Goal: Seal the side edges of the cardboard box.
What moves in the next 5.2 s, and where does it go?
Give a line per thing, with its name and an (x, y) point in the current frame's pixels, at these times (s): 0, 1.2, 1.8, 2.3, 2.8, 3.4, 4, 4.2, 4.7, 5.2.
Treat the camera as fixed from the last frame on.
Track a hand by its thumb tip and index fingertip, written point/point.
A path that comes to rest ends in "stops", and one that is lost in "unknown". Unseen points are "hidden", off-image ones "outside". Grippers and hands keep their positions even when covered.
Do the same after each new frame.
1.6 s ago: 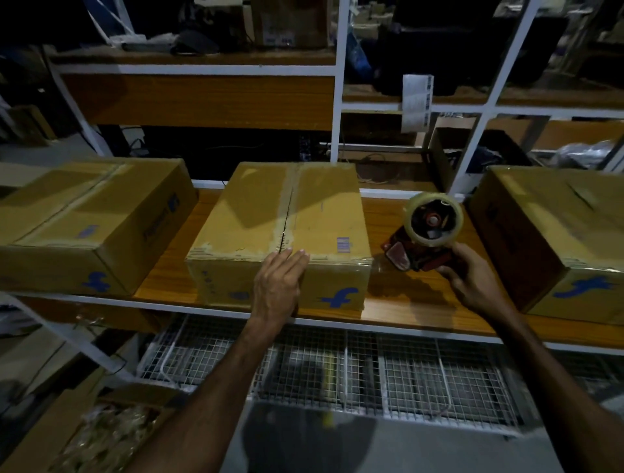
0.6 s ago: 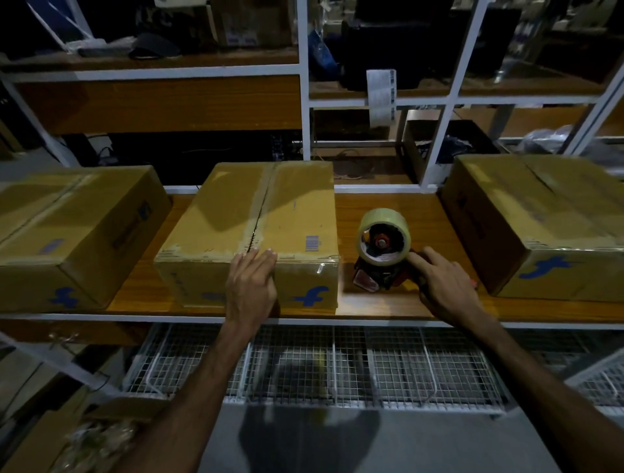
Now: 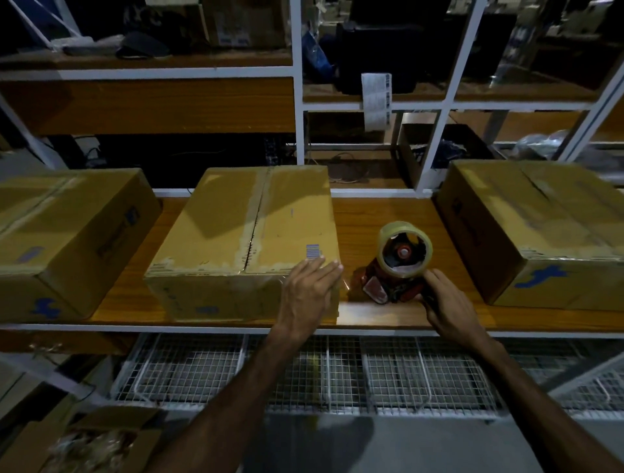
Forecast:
red tape dispenser with tape roll: (398, 268) (414, 253) (423, 260) (374, 279) (397, 256) (381, 256) (383, 262) stops
right hand: (418, 297)/(414, 282) (441, 278)/(432, 258) (453, 286)/(444, 266) (407, 310)/(394, 285) (403, 281)/(404, 261) (381, 276)/(395, 257) (355, 273)/(351, 277) (356, 264)/(355, 267) (342, 279)/(339, 283) (336, 293)/(343, 284)

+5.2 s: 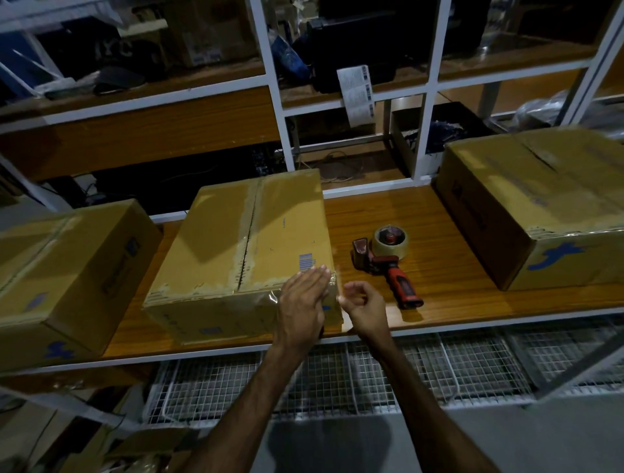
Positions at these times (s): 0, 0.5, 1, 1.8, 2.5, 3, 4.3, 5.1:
left hand: (319, 294)/(326, 269) (317, 300)/(326, 269) (313, 300)/(326, 269) (289, 292)/(304, 268) (293, 291)/(306, 268) (223, 299)/(236, 279) (148, 320)/(146, 312) (153, 311)/(143, 302)
right hand: (339, 301)/(345, 290) (327, 291)/(336, 282) (328, 294)/(336, 287) (341, 290)/(326, 286) (340, 288)/(331, 287) (334, 313)/(334, 308) (177, 295)/(187, 292) (181, 304)/(190, 291)

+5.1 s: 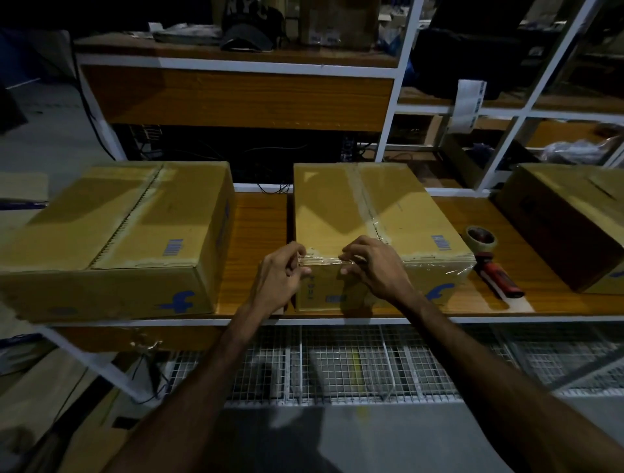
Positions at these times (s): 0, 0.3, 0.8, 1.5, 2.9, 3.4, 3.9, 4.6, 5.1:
left hand: (306, 271)/(302, 261) (298, 268)/(304, 264) (378, 262)/(377, 257) (369, 265)/(371, 258) (406, 260)/(405, 249) (372, 209)/(367, 197) (358, 180)/(349, 168) (330, 169)/(314, 163) (320, 241)/(295, 221)
right hand: (339, 267)/(341, 257) (345, 268)/(343, 256) (395, 266)/(391, 259) (466, 267)/(471, 257) (436, 266)/(424, 253) (388, 227)/(385, 229) (384, 223)/(385, 222) (385, 221)/(386, 225) (447, 242)/(453, 231)

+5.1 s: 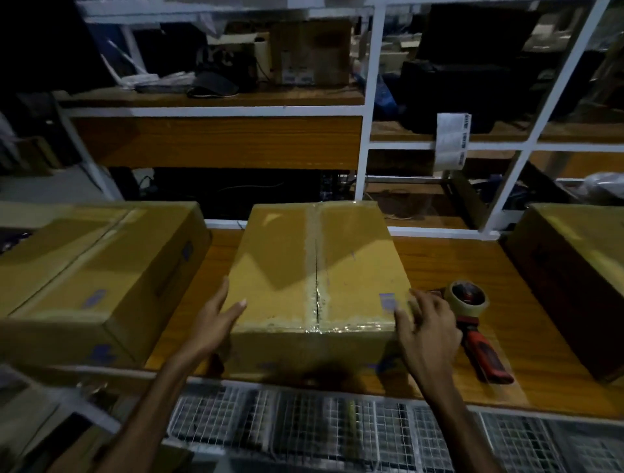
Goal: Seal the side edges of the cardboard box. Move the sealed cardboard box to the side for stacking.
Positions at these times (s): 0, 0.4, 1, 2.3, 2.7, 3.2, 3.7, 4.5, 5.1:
cardboard box with blue logo: (318, 291) (317, 288) (320, 320) outside outside outside outside outside outside
left hand: (246, 298)/(228, 273) (226, 322)/(232, 320) (202, 367)/(215, 360) outside/(616, 287) outside outside outside (366, 470)/(353, 439) (87, 407)/(85, 388)
right hand: (396, 309)/(409, 294) (404, 318)/(413, 315) (422, 381)/(428, 362) outside outside outside outside (480, 442)/(472, 444) (201, 314)/(195, 312)

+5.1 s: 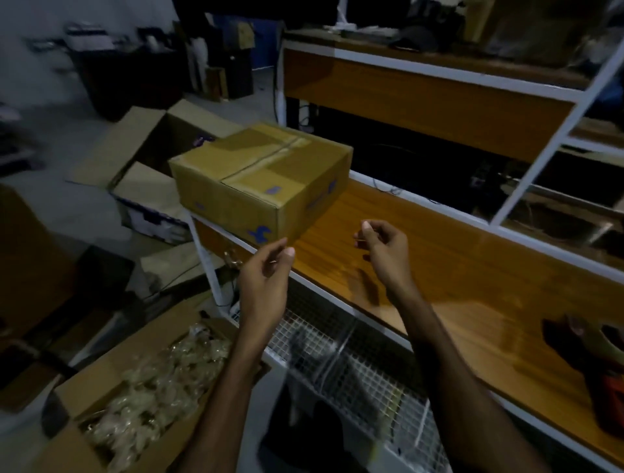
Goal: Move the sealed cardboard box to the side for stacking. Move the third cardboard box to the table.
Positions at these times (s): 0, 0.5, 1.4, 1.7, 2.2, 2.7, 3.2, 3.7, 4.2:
cardboard box with blue logo: (261, 181) (268, 173) (285, 205) (326, 229) (418, 272) (436, 274) (440, 270) stops
red tape dispenser with tape roll: (597, 361) (597, 361) (597, 361) (597, 361) (597, 361) (597, 361) (603, 353) (595, 349) outside
left hand: (289, 248)/(285, 238) (285, 192)/(276, 185) (227, 212)/(213, 197) (254, 223)/(246, 205) (341, 246)/(339, 223) (412, 268)/(402, 253) (524, 332)/(511, 304) (531, 329)/(519, 303) (557, 289)/(544, 290)
right hand: (367, 226)/(361, 223) (335, 143)/(335, 146) (358, 198)/(373, 201) (403, 248)/(418, 262) (520, 327)/(549, 345) (567, 340)/(568, 343) (594, 383)/(613, 374) (587, 371)/(600, 357) outside

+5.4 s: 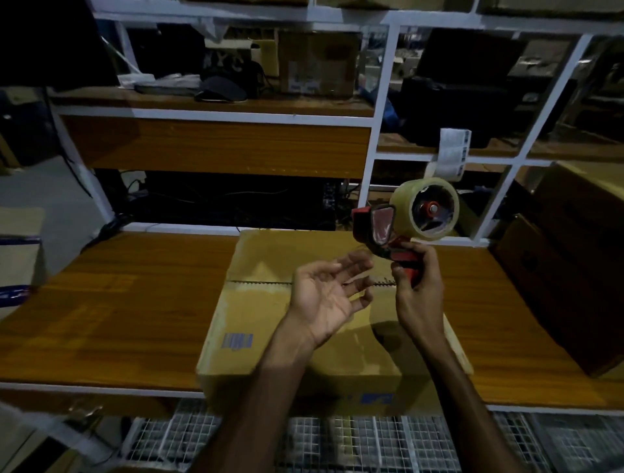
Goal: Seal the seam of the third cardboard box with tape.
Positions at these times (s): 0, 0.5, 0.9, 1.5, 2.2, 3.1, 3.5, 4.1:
red tape dispenser with tape roll: (408, 224) (349, 221) (288, 219) (308, 224) (305, 250) (296, 260) (292, 258) (428, 258)
left hand: (347, 267)/(370, 261) (286, 255)/(287, 260) (231, 265)/(235, 261) (209, 269)/(214, 275) (226, 283)/(227, 293) (238, 292)/(241, 274) (233, 294)/(241, 275) (232, 298)/(244, 275)
right hand: (397, 266)/(402, 247) (336, 260)/(333, 246) (288, 256)/(286, 243) (321, 253)/(311, 235) (315, 272)/(311, 258) (319, 278)/(309, 259) (317, 278)/(308, 257) (457, 284)/(447, 262)

